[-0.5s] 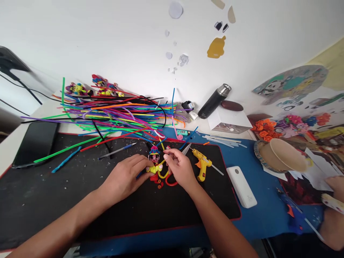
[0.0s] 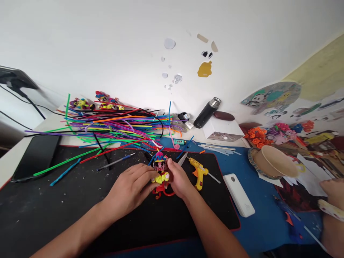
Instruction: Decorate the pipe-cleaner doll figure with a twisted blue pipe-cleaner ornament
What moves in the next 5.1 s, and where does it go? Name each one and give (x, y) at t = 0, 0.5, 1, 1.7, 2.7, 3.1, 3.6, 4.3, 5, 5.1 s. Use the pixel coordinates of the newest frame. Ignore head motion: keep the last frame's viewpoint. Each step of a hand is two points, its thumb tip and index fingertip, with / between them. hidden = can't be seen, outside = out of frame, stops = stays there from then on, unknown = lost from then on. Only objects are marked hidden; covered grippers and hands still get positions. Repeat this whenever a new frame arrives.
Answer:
colorful pipe-cleaner doll: (160, 176) (164, 178) (166, 188) (163, 187) (162, 185) (160, 184) (160, 183) (157, 179) (149, 172) (149, 173)
left hand: (158, 183)/(159, 178) (150, 174)/(152, 159) (150, 182)/(169, 169) (155, 177)/(168, 169) (157, 170)/(163, 170) (156, 170)/(163, 168) (157, 169)/(163, 168) (154, 166)/(158, 164) (145, 159)/(149, 158) (145, 159)/(149, 159)
right hand: (168, 158)/(162, 167) (167, 166)/(160, 174) (170, 176)/(154, 177) (167, 175)/(152, 182) (166, 173)/(153, 183) (165, 172)/(152, 182) (166, 170)/(152, 182) (161, 166)/(149, 177) (154, 159)/(142, 170) (154, 160)/(142, 171)

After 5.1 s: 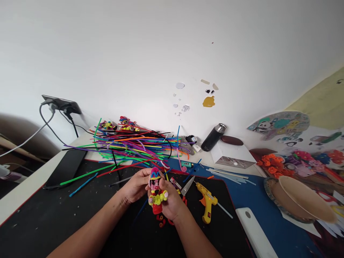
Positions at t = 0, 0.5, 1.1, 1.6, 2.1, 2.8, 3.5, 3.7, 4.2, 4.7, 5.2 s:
left hand: (154, 178)/(157, 178) (156, 179)/(154, 184) (157, 180)/(157, 184) (157, 181)/(157, 186) (155, 181)/(159, 181) stops

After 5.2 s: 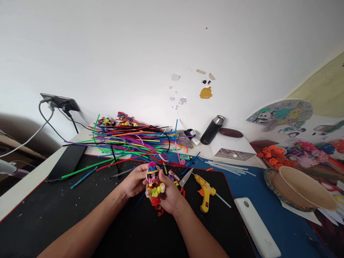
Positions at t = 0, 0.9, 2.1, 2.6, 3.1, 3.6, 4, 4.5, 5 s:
colorful pipe-cleaner doll: (154, 186) (155, 184) (161, 176) (160, 177) (161, 177) (161, 177) (161, 177) (162, 175) (161, 179)
left hand: (152, 172)/(156, 172) (152, 170)/(155, 173) (155, 166)/(158, 159) (155, 166)/(158, 160) (156, 166)/(158, 161) (157, 166)/(156, 163) (157, 166)/(156, 163) (154, 164)/(154, 154) (153, 167)/(156, 172)
right hand: (161, 169)/(147, 179) (161, 167)/(147, 180) (167, 162)/(159, 169) (167, 163)/(158, 169) (167, 162)/(158, 169) (167, 162)/(159, 170) (167, 162)/(158, 170) (168, 162)/(159, 170) (165, 163)/(154, 174)

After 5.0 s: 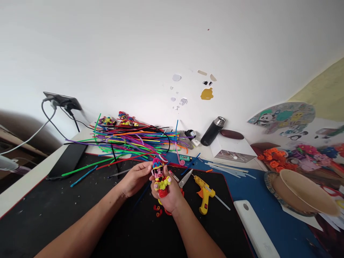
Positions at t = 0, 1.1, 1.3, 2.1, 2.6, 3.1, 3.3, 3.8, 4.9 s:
right hand: (165, 163)/(153, 174) (162, 165)/(151, 178) (162, 164)/(151, 176) (161, 165)/(152, 175) (161, 165)/(152, 174) (162, 165)/(151, 176) (162, 165)/(151, 179) (162, 165)/(153, 181) (164, 165)/(153, 174)

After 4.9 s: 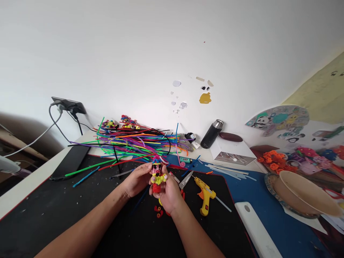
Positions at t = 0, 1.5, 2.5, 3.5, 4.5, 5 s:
colorful pipe-cleaner doll: (157, 177) (149, 166) (145, 168) (146, 168) (153, 165) (146, 158)
left hand: (152, 166)/(154, 173) (145, 158)/(154, 159) (143, 152)/(148, 154) (143, 154)/(150, 151) (150, 163)/(154, 165) (144, 156)/(146, 156)
right hand: (165, 164)/(154, 175) (154, 172)/(147, 177) (151, 174)/(146, 179) (151, 173)/(146, 179) (154, 172)/(150, 174) (160, 166)/(157, 168)

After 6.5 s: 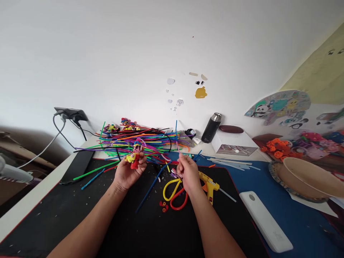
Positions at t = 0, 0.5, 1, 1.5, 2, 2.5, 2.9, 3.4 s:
colorful pipe-cleaner doll: (135, 156) (143, 163) (153, 172) (159, 177) (158, 175) (150, 165) stops
left hand: (133, 157)/(138, 148) (142, 161)/(146, 161) (151, 168)/(157, 172) (158, 167)/(160, 175) (159, 171)/(162, 170) (151, 158)/(154, 158) stops
right hand: (179, 153)/(180, 162) (170, 158)/(166, 163) (171, 157)/(165, 162) (168, 158)/(167, 168) (167, 159)/(165, 165) (159, 168)/(159, 174) (164, 199)/(162, 201) (166, 204)/(164, 206)

